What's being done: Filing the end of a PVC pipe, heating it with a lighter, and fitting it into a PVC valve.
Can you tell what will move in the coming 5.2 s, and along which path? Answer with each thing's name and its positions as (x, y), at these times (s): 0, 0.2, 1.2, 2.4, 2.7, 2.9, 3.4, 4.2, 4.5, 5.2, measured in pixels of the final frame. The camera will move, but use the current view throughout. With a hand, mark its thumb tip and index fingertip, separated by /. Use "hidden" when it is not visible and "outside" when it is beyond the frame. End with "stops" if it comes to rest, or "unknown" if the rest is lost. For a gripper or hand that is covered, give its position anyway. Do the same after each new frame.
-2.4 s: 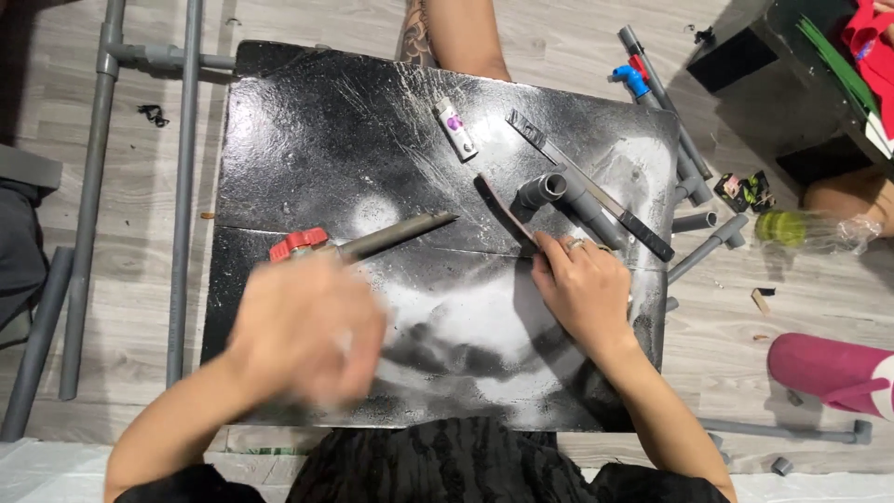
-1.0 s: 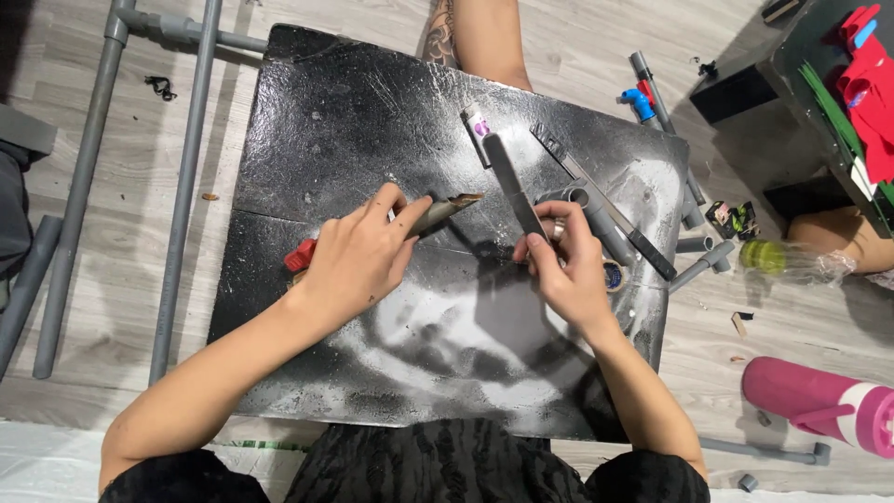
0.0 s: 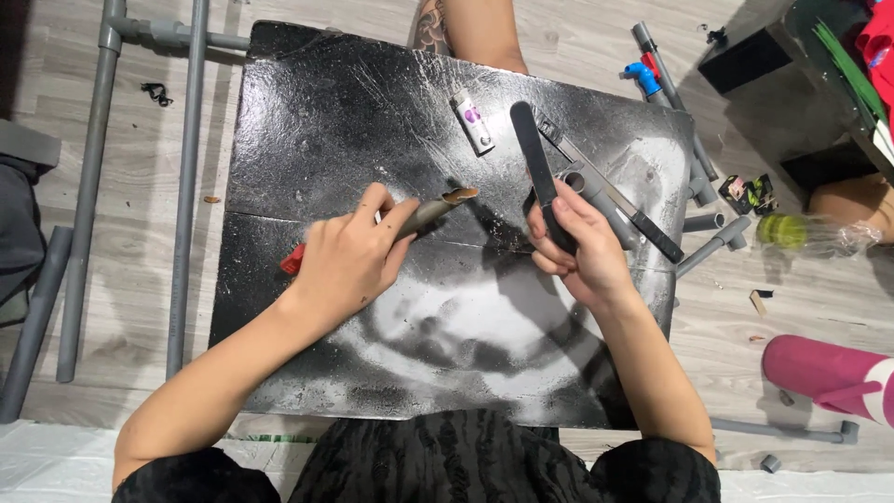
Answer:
gray PVC pipe with red-handled valve: (380, 232) (385, 231) (397, 240) (394, 216) (391, 223) (390, 225) (382, 224) (378, 218) (388, 215) (405, 216)
flat black file: (541, 173) (521, 165) (483, 155) (495, 166) (476, 171) (476, 178) (472, 188) (469, 187) (470, 172) (437, 201)
left hand: (407, 230)/(410, 202) (414, 225)/(421, 196) (417, 226)/(423, 186) (413, 213)/(417, 176) (414, 215)/(421, 180) (411, 214)/(418, 181) (399, 212)/(414, 178) (394, 207)/(404, 173) (395, 203)/(395, 171) (389, 201)/(401, 187)
right hand: (557, 198)/(531, 170) (535, 207)/(526, 163) (491, 212)/(480, 158) (509, 215)/(500, 167) (491, 219)/(479, 172) (482, 221)/(474, 173) (478, 223)/(469, 176) (480, 223)/(471, 174) (488, 209)/(488, 174) (484, 213)/(473, 194)

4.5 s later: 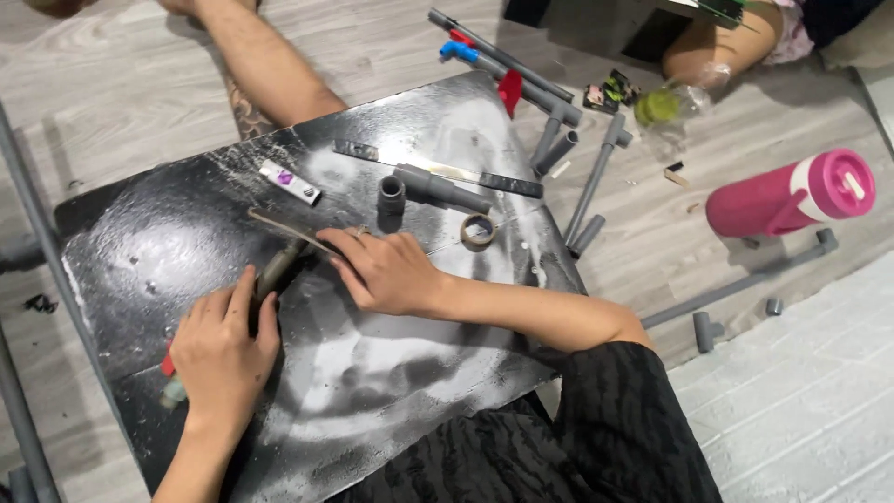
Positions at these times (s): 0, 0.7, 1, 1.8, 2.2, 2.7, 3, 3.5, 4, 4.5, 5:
flat black file: (304, 238) (295, 275) (298, 284) (303, 300) (303, 302) (306, 301) (307, 303) (304, 310) (307, 312) (338, 254) (325, 232)
left hand: (266, 294)/(248, 270) (253, 298)/(253, 282) (254, 311)/(260, 296) (298, 327)/(290, 292) (292, 320)/(291, 299) (298, 318)/(287, 301) (294, 316)/(291, 302) (290, 319)/(289, 305) (291, 321)/(295, 303) (276, 297)/(243, 272) (275, 303)/(273, 284)
right hand: (340, 258)/(322, 230) (344, 261)/(322, 252) (349, 268)/(329, 260) (323, 304)/(315, 301) (318, 311)/(317, 311) (321, 312)/(318, 309) (325, 318)/(317, 314) (324, 314)/(302, 310) (323, 317)/(307, 314) (348, 251)/(325, 247) (372, 265)/(340, 233)

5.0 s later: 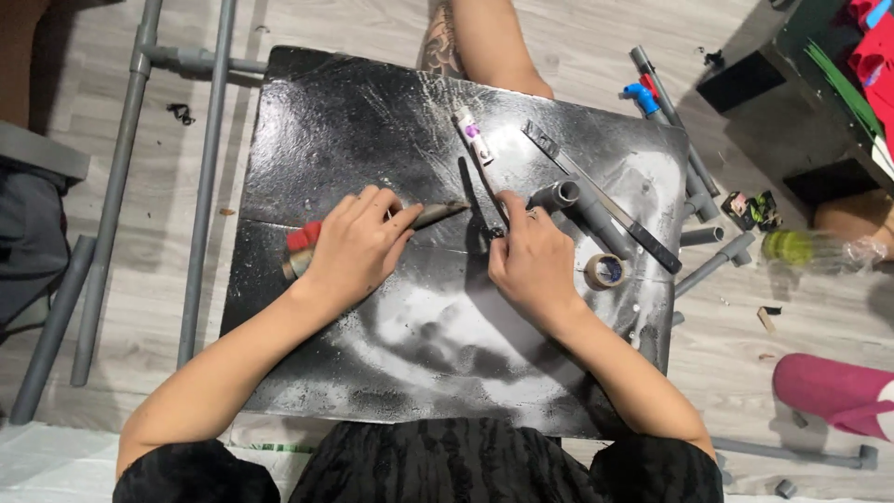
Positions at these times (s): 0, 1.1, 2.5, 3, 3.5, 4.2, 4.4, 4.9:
gray PVC pipe with red-handled valve: (374, 233) (397, 255) (404, 258) (395, 244) (399, 243) (395, 245) (383, 235) (374, 241)
flat black file: (487, 189) (489, 193) (504, 190) (524, 197) (490, 215) (511, 192) (483, 212) (477, 198)
left hand: (408, 225)/(417, 208) (427, 238)/(431, 200) (435, 250)/(436, 208) (427, 230)/(428, 189) (426, 242)/(434, 199) (417, 230)/(429, 195) (410, 222)/(423, 184) (395, 223)/(410, 186)
right hand: (508, 240)/(501, 197) (491, 234)/(480, 184) (507, 233)/(501, 185) (509, 237)/(524, 185) (492, 245)/(497, 196) (498, 234)/(506, 178) (485, 247)/(486, 198) (480, 244)/(485, 187)

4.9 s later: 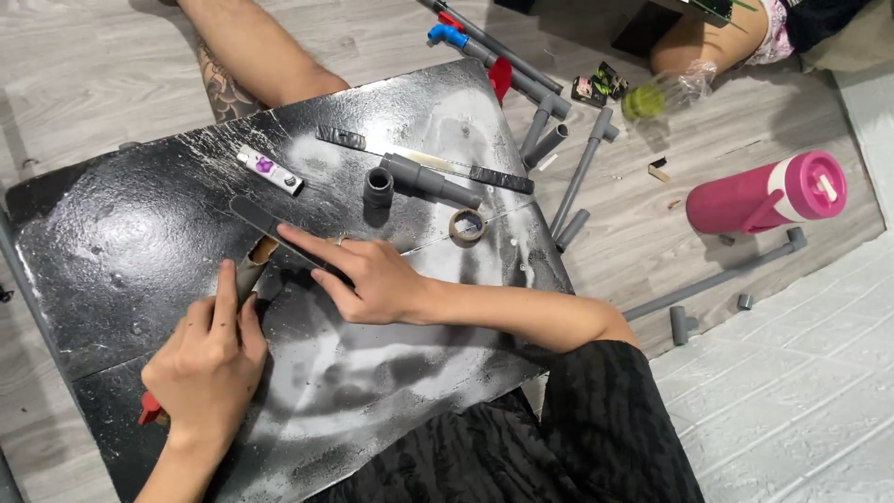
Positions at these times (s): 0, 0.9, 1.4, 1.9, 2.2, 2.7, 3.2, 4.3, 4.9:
gray PVC pipe with red-handled valve: (217, 330) (216, 322) (218, 327) (235, 329) (234, 330) (225, 330) (208, 320) (154, 327) (139, 329)
flat black file: (289, 238) (293, 265) (296, 252) (307, 229) (303, 220) (299, 243) (316, 214) (303, 245) (310, 244)
left hand: (234, 300)/(221, 259) (244, 293)/(228, 259) (249, 293)/(233, 261) (253, 295)/(239, 261) (253, 299)/(240, 270) (240, 301)/(241, 266) (216, 301)/(227, 261) (205, 293)/(224, 274) (202, 276)/(223, 269)
right hand: (325, 275)/(285, 226) (321, 288)/(283, 253) (326, 282)/(286, 243) (331, 265)/(291, 230) (331, 254)/(297, 219) (331, 273)/(288, 239) (338, 251)/(299, 212) (326, 276)/(285, 235) (336, 271)/(300, 233)

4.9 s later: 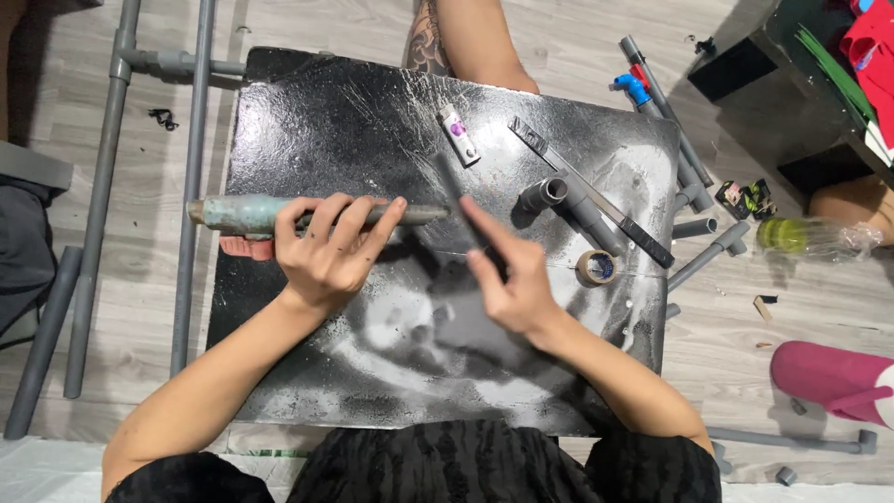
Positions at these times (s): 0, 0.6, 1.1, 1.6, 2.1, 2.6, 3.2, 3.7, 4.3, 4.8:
gray PVC pipe with red-handled valve: (319, 214) (319, 218) (314, 216) (343, 219) (353, 223) (353, 222) (347, 205) (336, 210) (343, 218) (320, 201)
left hand: (382, 196)/(404, 199) (384, 201)/(402, 205) (374, 198)/(396, 198) (371, 205)/(399, 194) (385, 207)/(399, 190) (388, 210)/(397, 188) (392, 204)/(397, 182) (390, 209)/(408, 202) (395, 213)/(410, 208) (377, 205)/(384, 175)
right hand: (473, 247)/(466, 199) (471, 248)/(458, 199) (468, 256)/(453, 208) (476, 248)/(462, 198) (477, 249)/(462, 201) (476, 248)/(462, 202) (482, 235)/(457, 205) (475, 244)/(450, 223) (477, 242)/(451, 221) (493, 244)/(468, 210)

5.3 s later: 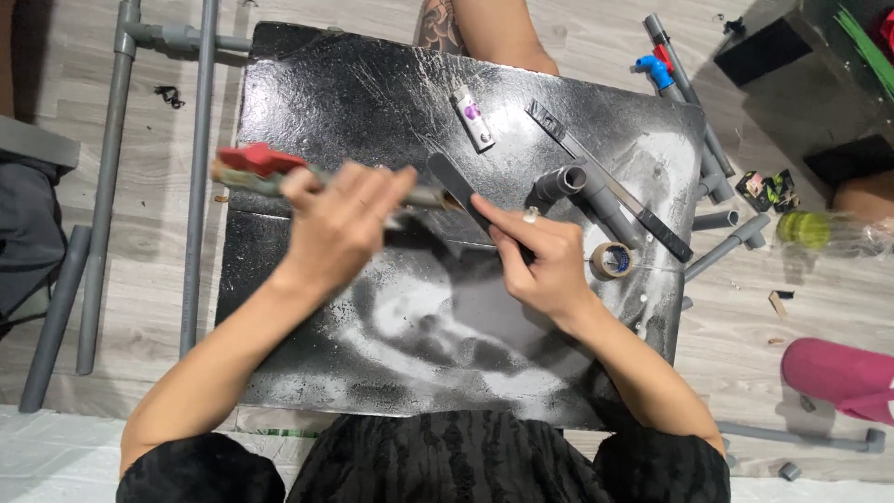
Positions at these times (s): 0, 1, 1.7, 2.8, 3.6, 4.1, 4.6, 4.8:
gray PVC pipe with red-handled valve: (335, 186) (360, 205) (356, 188) (356, 180) (372, 217) (379, 218) (387, 225) (390, 230)
flat black file: (478, 207) (479, 197) (488, 195) (497, 200) (492, 204) (498, 203) (482, 244) (482, 244)
left hand: (395, 184)/(424, 169) (413, 206)/(443, 195) (409, 194)/(420, 160) (391, 185)/(406, 166) (410, 197)/(409, 175) (412, 202)/(411, 175) (423, 216)/(431, 195) (424, 218)/(436, 204)
right hand: (496, 225)/(475, 203) (515, 238)/(482, 198) (521, 244)/(490, 196) (507, 224)/(495, 198) (502, 231)/(484, 196) (507, 234)/(492, 195) (497, 224)/(503, 205) (490, 222)/(511, 200)

